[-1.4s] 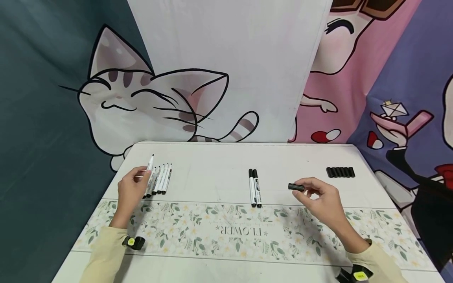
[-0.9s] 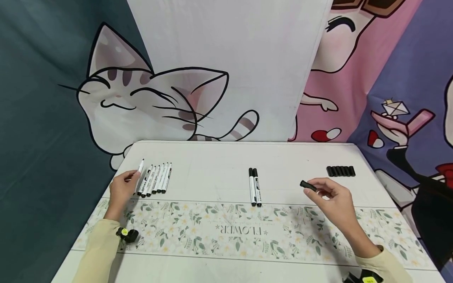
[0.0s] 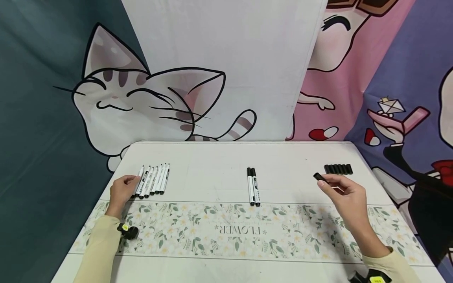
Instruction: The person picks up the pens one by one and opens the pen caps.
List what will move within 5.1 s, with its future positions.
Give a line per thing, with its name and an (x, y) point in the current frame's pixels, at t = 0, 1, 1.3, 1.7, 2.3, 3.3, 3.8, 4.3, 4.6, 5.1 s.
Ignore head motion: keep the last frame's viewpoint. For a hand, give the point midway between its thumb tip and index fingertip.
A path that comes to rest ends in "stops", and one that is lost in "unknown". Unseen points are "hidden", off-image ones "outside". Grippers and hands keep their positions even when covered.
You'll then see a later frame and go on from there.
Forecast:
black pen cap: (320, 178) (338, 168) (345, 163) (356, 159) (356, 164) (352, 168) stops
left hand: (135, 178) (154, 168) (176, 174) (196, 184) (203, 190) (223, 189) (232, 181) (238, 173) (245, 174) (251, 180)
right hand: (323, 181) (341, 170) (347, 165) (358, 162) (357, 166) (357, 169) (360, 165) (347, 157) (329, 162) (306, 175)

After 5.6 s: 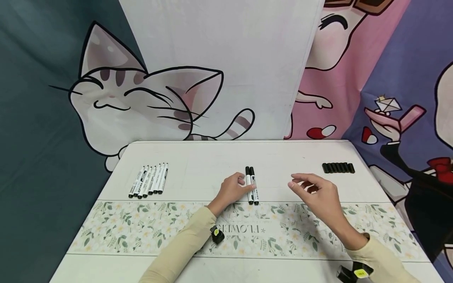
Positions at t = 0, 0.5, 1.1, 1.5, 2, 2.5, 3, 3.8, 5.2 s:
white marker pen: (249, 187) (249, 187) (247, 185) (241, 183) (234, 179) (230, 189) (233, 199) (237, 205) (229, 201)
black pen cap: (248, 171) (247, 170) (246, 169) (241, 166) (240, 166) (240, 178) (245, 191) (252, 198) (260, 189)
left hand: (250, 181) (249, 182) (246, 181) (241, 184) (233, 183) (230, 191) (234, 200) (241, 210) (234, 203)
right hand: (292, 181) (286, 184) (287, 181) (285, 176) (277, 171) (267, 172) (253, 186) (247, 202) (257, 191)

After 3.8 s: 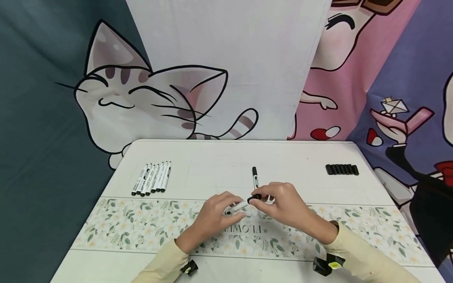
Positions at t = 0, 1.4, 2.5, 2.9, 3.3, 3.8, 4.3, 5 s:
white marker pen: (240, 205) (232, 201) (176, 172) (156, 166) (141, 167) (135, 178) (137, 179) (135, 182)
black pen cap: (255, 198) (263, 189) (288, 182) (296, 183) (304, 183) (309, 186) (314, 184) (321, 181)
left hand: (243, 210) (236, 203) (175, 174) (152, 170) (137, 170) (130, 177) (132, 178) (135, 169)
right hand: (250, 202) (261, 192) (287, 184) (296, 186) (304, 186) (309, 189) (315, 186) (322, 183)

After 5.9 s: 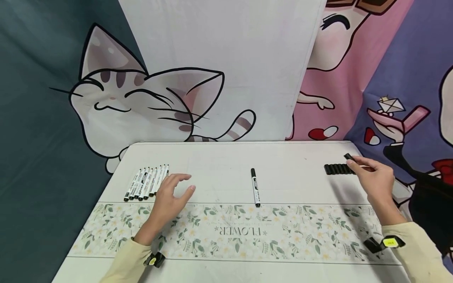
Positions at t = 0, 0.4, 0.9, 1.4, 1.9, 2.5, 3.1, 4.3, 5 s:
black pen cap: (350, 158) (359, 157) (359, 163) (357, 168) stops
black pen cap: (253, 172) (253, 172) (253, 172) (253, 172) (253, 172) (253, 172) (253, 172) (259, 172) (264, 176)
left hand: (191, 184) (204, 191) (213, 194) (222, 191) (238, 180) (250, 176) (255, 182) (254, 185) (253, 189)
right hand: (354, 159) (363, 159) (363, 167) (362, 171) (368, 168) (360, 159) (327, 169) (296, 175) (287, 170)

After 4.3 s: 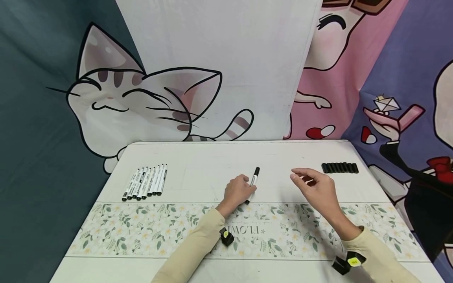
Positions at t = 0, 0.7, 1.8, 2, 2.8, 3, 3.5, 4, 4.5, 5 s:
white marker pen: (252, 186) (249, 186) (240, 203) (240, 203) (240, 205) stops
black pen cap: (257, 171) (262, 175) (259, 193) (260, 195) (258, 197) stops
left hand: (252, 184) (251, 188) (246, 203) (247, 203) (248, 208) stops
right hand: (293, 174) (284, 169) (256, 192) (256, 195) (255, 200) stops

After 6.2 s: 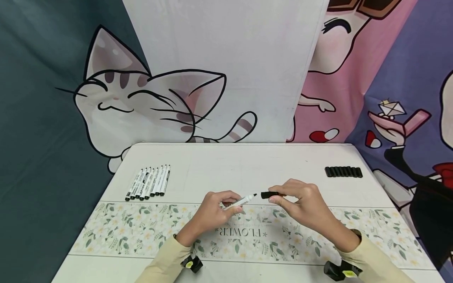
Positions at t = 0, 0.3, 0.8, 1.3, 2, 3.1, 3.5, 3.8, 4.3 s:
white marker pen: (240, 202) (233, 197) (213, 182) (189, 173) (148, 167) (129, 182) (130, 182) stops
black pen cap: (269, 195) (274, 190) (284, 188) (291, 189) (310, 187) (331, 186) (337, 183) (340, 182) (345, 181)
left hand: (243, 207) (235, 201) (213, 187) (185, 177) (143, 169) (124, 182) (125, 182) (126, 182) (131, 171)
right hand: (268, 198) (275, 193) (285, 192) (294, 192) (313, 191) (335, 189) (341, 188) (344, 186) (349, 184)

